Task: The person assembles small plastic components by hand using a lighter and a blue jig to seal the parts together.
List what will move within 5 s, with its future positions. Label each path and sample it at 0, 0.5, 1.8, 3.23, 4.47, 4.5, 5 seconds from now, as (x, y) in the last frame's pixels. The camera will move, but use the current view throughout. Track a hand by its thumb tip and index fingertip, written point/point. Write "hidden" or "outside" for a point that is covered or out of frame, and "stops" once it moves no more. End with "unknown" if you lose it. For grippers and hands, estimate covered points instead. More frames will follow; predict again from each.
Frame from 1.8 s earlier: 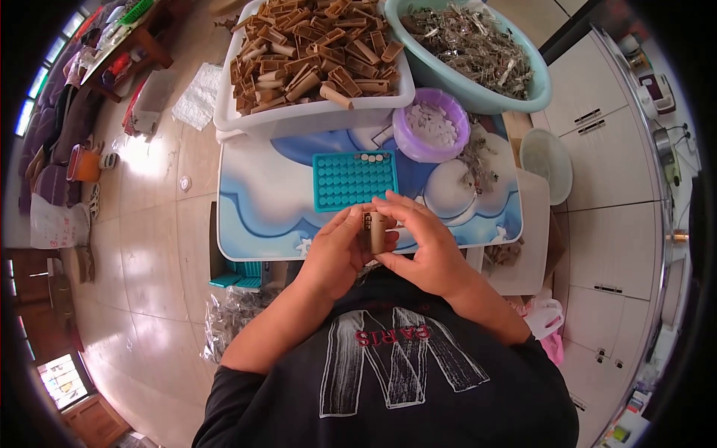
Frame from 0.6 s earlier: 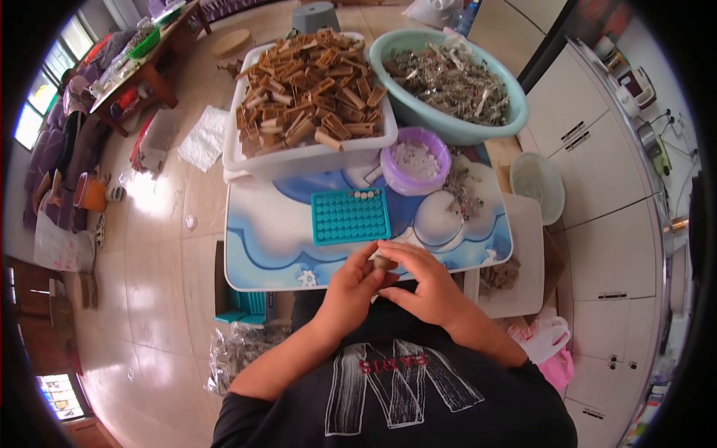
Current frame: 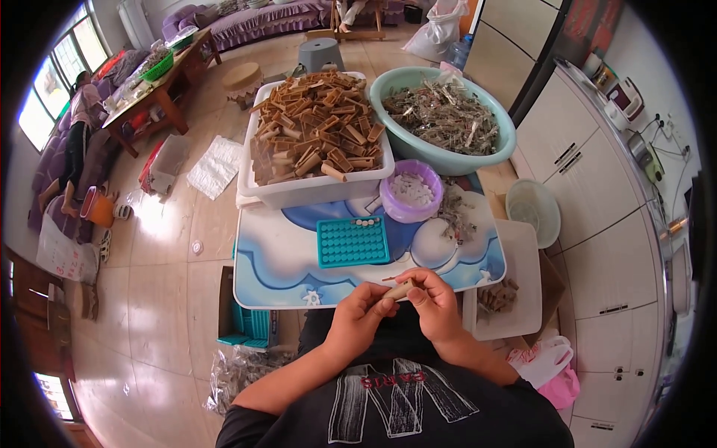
brown cork-shaped light with LED string: (398, 291) (395, 296) (381, 304) (354, 287) (354, 274) stops
left hand: (390, 301)/(390, 294) (387, 296)/(396, 296) (379, 286)/(393, 289) (343, 273)/(361, 273) (343, 260)/(361, 262) stops
right hand: (410, 288)/(403, 280) (398, 298)/(392, 287) (479, 282)/(475, 274) (395, 229)/(394, 224) (423, 197)/(425, 193) (422, 197)/(425, 193) (388, 252)/(390, 246)

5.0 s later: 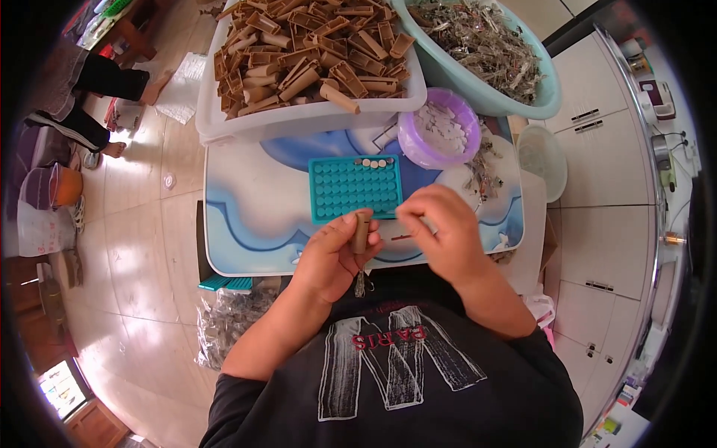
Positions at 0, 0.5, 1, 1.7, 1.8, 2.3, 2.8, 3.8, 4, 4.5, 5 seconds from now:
brown cork-shaped light with LED string: (361, 233) (365, 238) (371, 241) (375, 243) (375, 243) (377, 246) (392, 247) hidden hidden hidden hidden
brown plastic half-shell housing: (339, 99) (339, 99) (339, 99) (339, 99) (339, 99) (339, 99) (339, 99) (339, 99) (342, 113) (347, 151) (353, 188)
left hand: (347, 215)/(369, 214) (355, 220)/(373, 216) (360, 225)/(378, 221) (366, 227)/(385, 225) (365, 227)/(386, 225) (367, 230)/(383, 227) (386, 259)/(378, 241) (359, 159)/(353, 118) (340, 113)/(342, 93) (269, 119)/(274, 106) (347, 193)/(352, 176)
right hand: (406, 214)/(411, 207) (393, 233)/(396, 228) (392, 239)/(396, 231) (394, 241)/(398, 237) (396, 240)/(399, 238) (394, 245)/(398, 238) (410, 250)/(403, 230) (533, 257)/(533, 253) (542, 238)/(545, 229) (368, 97)/(372, 72) (359, 209)/(369, 177)

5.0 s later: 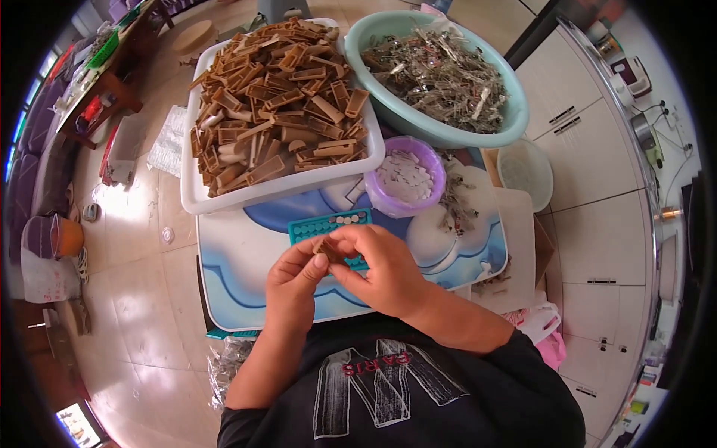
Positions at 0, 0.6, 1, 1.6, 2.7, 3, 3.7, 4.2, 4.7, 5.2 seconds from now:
brown plastic half-shell housing: (324, 251) (351, 270) (349, 274) (346, 277) (340, 296) (350, 331) (348, 307) (362, 315) (364, 312) (365, 310)
bundled LED wire string with switch: hidden (462, 223) (468, 232) (393, 283) (355, 333) (359, 366) (390, 347) (357, 353) stops
left hand: (320, 256)/(324, 237) (340, 262)/(348, 253) (335, 263)/(345, 254) (335, 267)/(344, 256) (317, 285)/(339, 271) (333, 320)/(362, 313) (332, 302)/(352, 289) (356, 311)/(367, 287) (358, 311)/(364, 285) (360, 309)/(371, 292)
right hand: (332, 269)/(336, 240) (468, 223)/(474, 218) (481, 231)/(486, 225) (415, 276)/(415, 265) (371, 341)/(369, 337) (388, 296)/(386, 282) (383, 311)/(389, 308) (374, 305)/(382, 306) stops

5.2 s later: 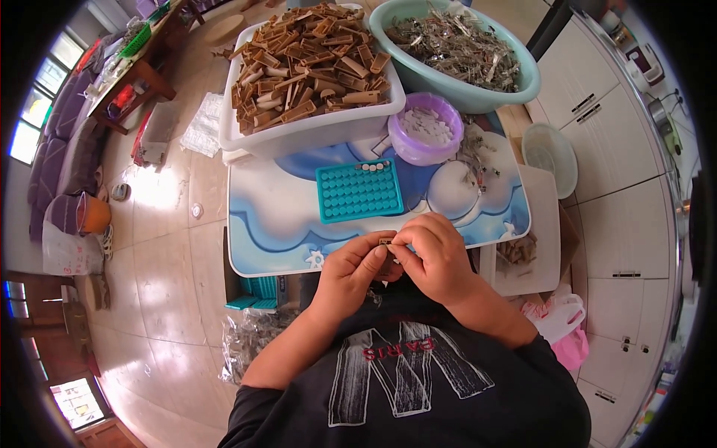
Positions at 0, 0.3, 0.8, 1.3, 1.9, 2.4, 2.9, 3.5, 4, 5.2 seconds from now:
brown plastic half-shell housing: (387, 251) (375, 243) (368, 236) (362, 234) (366, 238) (359, 244) (341, 232) (335, 226) stops
bundled LED wire string with switch: (375, 297) (380, 283) (372, 265) (384, 279) (380, 275) (364, 279) (348, 273) (346, 266) stops
left hand: (381, 247)/(393, 235) (368, 239)/(377, 228) (356, 231)/(363, 220) (351, 229)/(357, 218) (356, 231)/(364, 222) (352, 234)/(361, 223) (333, 221)/(345, 213) (323, 215)/(338, 209) stops
right hand: (395, 245)/(404, 241) (389, 253)/(389, 245) (377, 267)/(390, 247) (381, 263)/(392, 250) (381, 265)/(379, 254) (374, 253)/(372, 238) (371, 176)/(368, 166) (346, 207)/(346, 200) (368, 184)/(363, 171) (364, 191)/(360, 181)

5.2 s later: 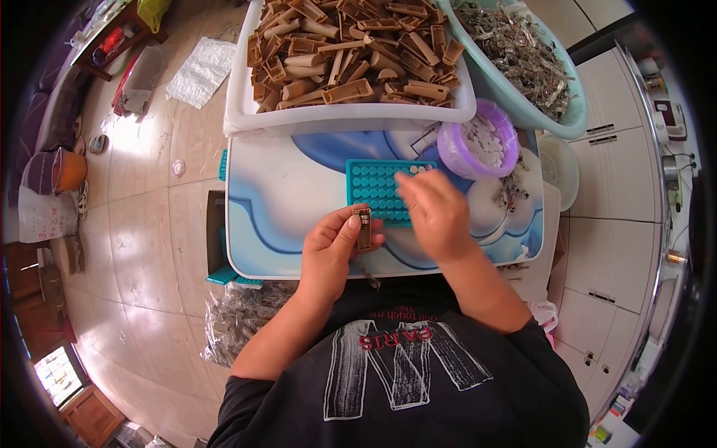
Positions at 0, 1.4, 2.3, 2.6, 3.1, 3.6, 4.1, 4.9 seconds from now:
brown plastic half-shell housing: (363, 228) (365, 233) (357, 232) (356, 231) (355, 230) (353, 229) (369, 239) (395, 260)
bundled LED wire string with switch: (370, 278) (369, 282) (366, 281) (365, 280) (365, 279) (366, 279) (387, 281) (393, 306)
brown plastic half-shell cover: (347, 91) (347, 91) (347, 91) (347, 91) (347, 91) (355, 94) (390, 236) (421, 262)
right hand: (400, 197)/(399, 185) (367, 220)/(372, 216) (405, 88)/(411, 75) (352, 109)/(359, 94) (409, 57)/(411, 49) (369, 99)/(361, 87) (397, 235)/(386, 213) (416, 276)/(426, 234)

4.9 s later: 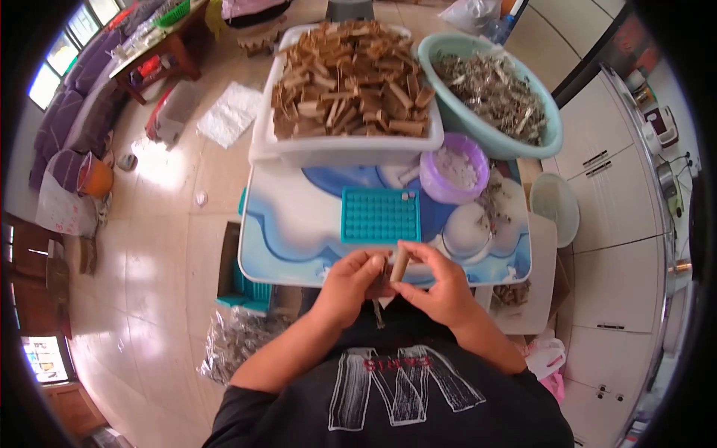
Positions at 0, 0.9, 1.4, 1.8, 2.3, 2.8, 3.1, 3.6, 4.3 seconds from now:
brown plastic half-shell housing: (381, 272) (381, 280) (395, 282) (406, 278) (399, 270) (390, 267) (385, 274) (388, 277) (389, 284)
bundled LED wire string with switch: (379, 315) (379, 320) (384, 317) (388, 315) (393, 312) (387, 305) (396, 309) (400, 314) (396, 317)
brown plastic half-shell cover: (399, 265) (382, 281) (397, 280) (409, 276) (404, 265) (394, 260) (390, 268) (394, 277) (395, 285)
left hand: (376, 254)/(390, 254) (379, 263)/(393, 252) (394, 289)/(392, 253) (398, 287)/(395, 274) (394, 267)/(405, 263) (385, 261)/(394, 256) (378, 259)/(392, 254) (379, 264)/(395, 258) (382, 269)/(397, 266)
right hand: (399, 286)/(406, 246) (395, 295)/(390, 253) (402, 287)/(405, 260) (420, 281)/(415, 266) (461, 198)/(461, 191) (461, 164)/(464, 164) (473, 172)/(471, 165) (409, 271)/(414, 267) (409, 281)/(415, 274)

